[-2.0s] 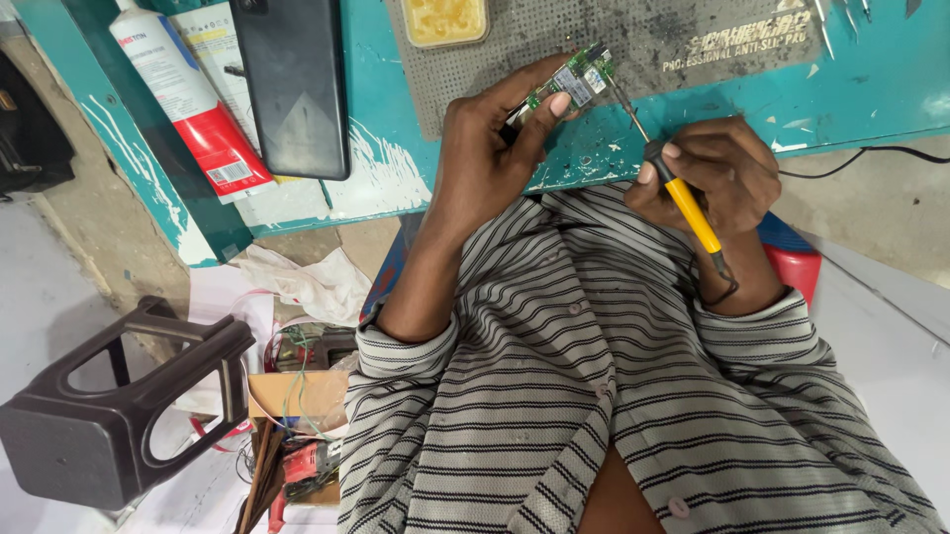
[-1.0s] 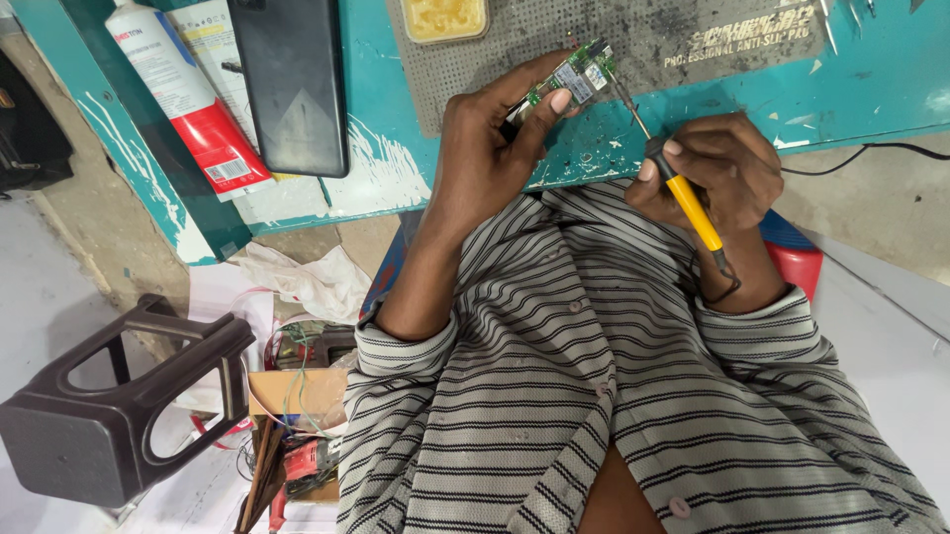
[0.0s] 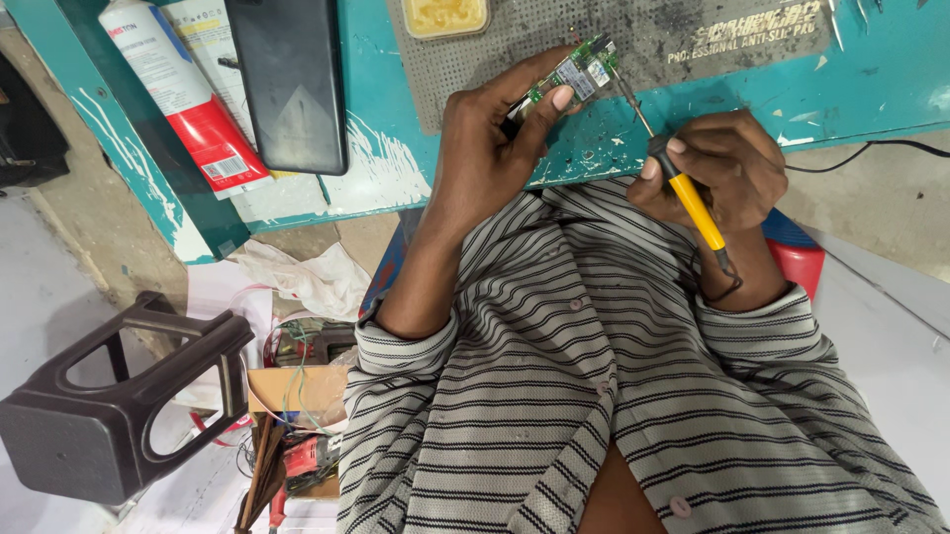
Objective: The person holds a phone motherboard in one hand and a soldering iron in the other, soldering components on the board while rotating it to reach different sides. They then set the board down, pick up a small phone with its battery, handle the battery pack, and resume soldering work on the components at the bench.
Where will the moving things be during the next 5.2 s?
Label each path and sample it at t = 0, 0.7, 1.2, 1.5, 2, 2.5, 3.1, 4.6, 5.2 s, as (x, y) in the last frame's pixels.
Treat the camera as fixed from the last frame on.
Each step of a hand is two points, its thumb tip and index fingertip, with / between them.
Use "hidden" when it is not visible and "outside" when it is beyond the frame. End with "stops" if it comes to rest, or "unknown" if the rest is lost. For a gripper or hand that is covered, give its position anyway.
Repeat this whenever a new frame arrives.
green phone motherboard: (567, 79) (565, 78) (563, 76) (561, 76) (561, 78) (558, 80) (552, 85) (540, 88) (535, 88)
yellow-handled soldering iron: (675, 178) (673, 176) (672, 175) (670, 175) (669, 175) (665, 177) (658, 179) (644, 181) (640, 181)
left hand: (569, 97)/(571, 47) (568, 92)/(571, 46) (567, 93)/(566, 43) (563, 93)/(562, 43) (561, 95)/(564, 48) (559, 98)/(559, 50) (555, 99)/(555, 51) (540, 104)/(539, 57) (536, 106)/(535, 57)
right hand: (649, 148)/(679, 144) (648, 149)/(674, 144) (649, 148)/(676, 144) (646, 146)/(673, 143) (647, 147)/(674, 144) (641, 150)/(667, 146) (633, 151)/(663, 149) (621, 155)/(648, 153) (618, 154)/(645, 153)

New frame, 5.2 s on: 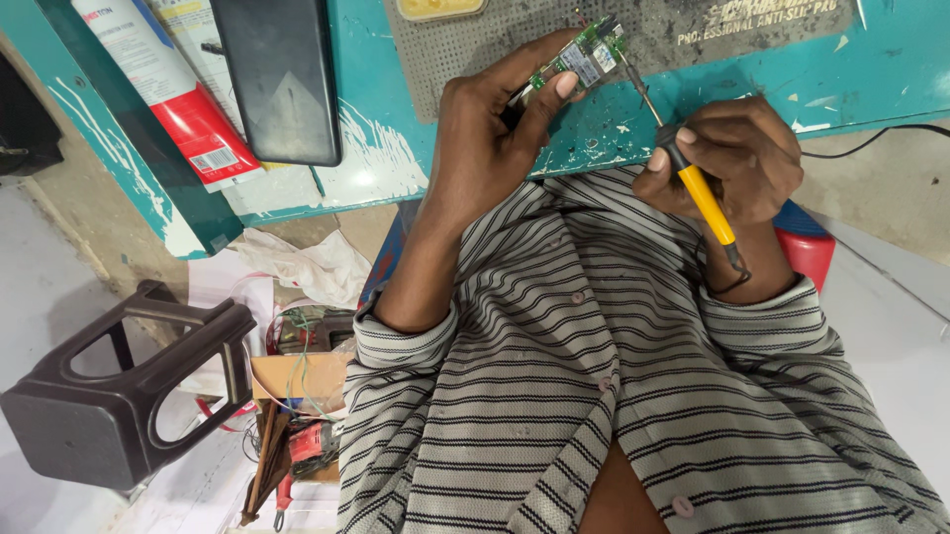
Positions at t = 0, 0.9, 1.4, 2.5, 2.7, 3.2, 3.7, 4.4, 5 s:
green phone motherboard: (573, 64) (566, 63) (563, 63) (559, 63) (558, 62) (555, 60) (553, 57) (552, 58) (536, 115)
yellow-handled soldering iron: (684, 166) (681, 169) (675, 166) (670, 165) (673, 165) (669, 162) (669, 161) (667, 160) (769, 154)
left hand: (573, 82)/(574, 30) (566, 82)/(567, 30) (564, 81)/(565, 29) (558, 79)/(562, 26) (560, 79)/(561, 26) (555, 78)/(556, 24) (555, 76)/(556, 22) (554, 76)/(555, 23) (532, 126)/(517, 57)
right hand: (660, 137)/(691, 136) (657, 138)/(687, 137) (648, 137)/(678, 136) (642, 135)/(676, 134) (647, 134)/(677, 132) (641, 133)/(674, 134) (639, 132)/(673, 131) (643, 131)/(674, 130) (750, 149)/(766, 114)

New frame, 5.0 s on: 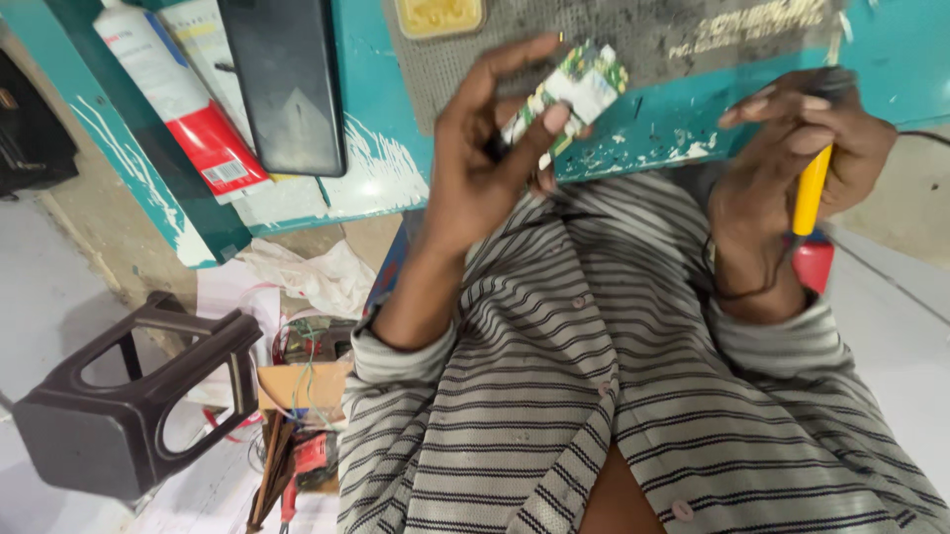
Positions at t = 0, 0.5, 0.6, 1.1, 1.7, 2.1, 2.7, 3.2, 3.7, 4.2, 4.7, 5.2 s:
green phone motherboard: (567, 101) (547, 210) (528, 265) (478, 378) (477, 399) (474, 406) (500, 397) (474, 238) (524, 138) (509, 124) stops
yellow-handled soldering iron: (821, 141) (796, 202) (777, 265) (742, 435) (732, 452) (740, 451) (746, 421) (703, 380) (647, 249) (629, 226) (625, 217) (626, 217)
left hand: (563, 113)/(549, 41) (530, 240)/(503, 159) (511, 298)/(484, 227) (463, 407)/(426, 347) (457, 439)/(428, 360) (464, 468)/(442, 361) (481, 454)/(471, 354) (469, 282)/(451, 204) (527, 163)/(527, 98) (515, 151)/(510, 86) stops
right hand: (800, 135)/(817, 99) (640, 223)/(778, 161) (619, 266)/(766, 232) (589, 372)/(700, 434) (586, 400)/(689, 451) (581, 421)/(710, 456) (590, 396)/(719, 420) (686, 398)/(755, 352) (624, 223)/(649, 220) (607, 200)/(630, 197) stops

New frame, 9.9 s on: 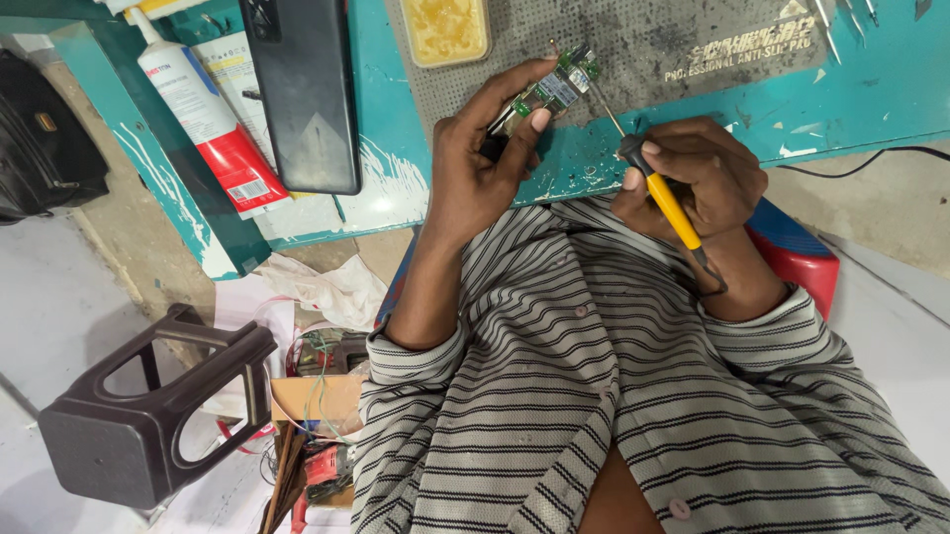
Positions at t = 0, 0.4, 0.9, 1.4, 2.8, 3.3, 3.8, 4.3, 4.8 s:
left hand: (548, 116)/(548, 61) (548, 115)/(545, 61) (545, 113)/(545, 55) (544, 109)/(544, 53) (545, 99)/(545, 43) stops
right hand: (627, 156)/(652, 144) (626, 153)/(651, 145) (626, 150)/(651, 142) (627, 148)/(653, 144) (628, 142)/(653, 137) stops

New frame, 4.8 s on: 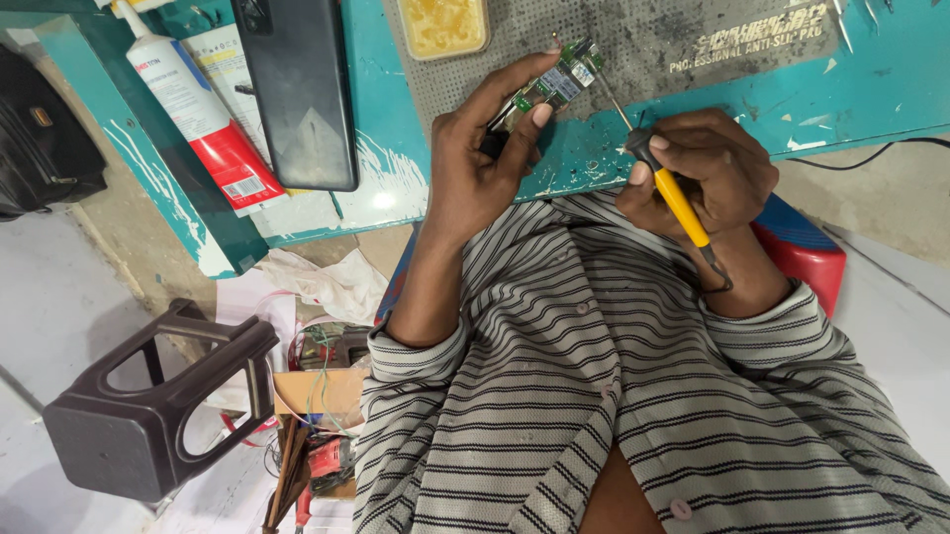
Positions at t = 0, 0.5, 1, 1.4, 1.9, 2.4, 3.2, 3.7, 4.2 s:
yellow-handled soldering iron: (658, 168) (656, 169) (656, 166) (658, 167) (657, 167) (658, 170) (664, 167) (659, 164) (725, 143)
left hand: (550, 110)/(550, 53) (552, 113)/(551, 55) (552, 107)/(551, 53) (550, 107)/(550, 53) (549, 108)/(548, 52) (549, 110)/(548, 53) (549, 105)/(548, 52) (549, 105)/(548, 48) (542, 103)/(526, 33)
right hand: (637, 149)/(661, 145) (636, 151)/(660, 144) (634, 149)/(659, 143) (637, 148)/(661, 142) (637, 147)/(660, 143) (639, 148)/(662, 146) (645, 144)/(665, 143) (641, 143)/(665, 143) (702, 150)/(719, 103)

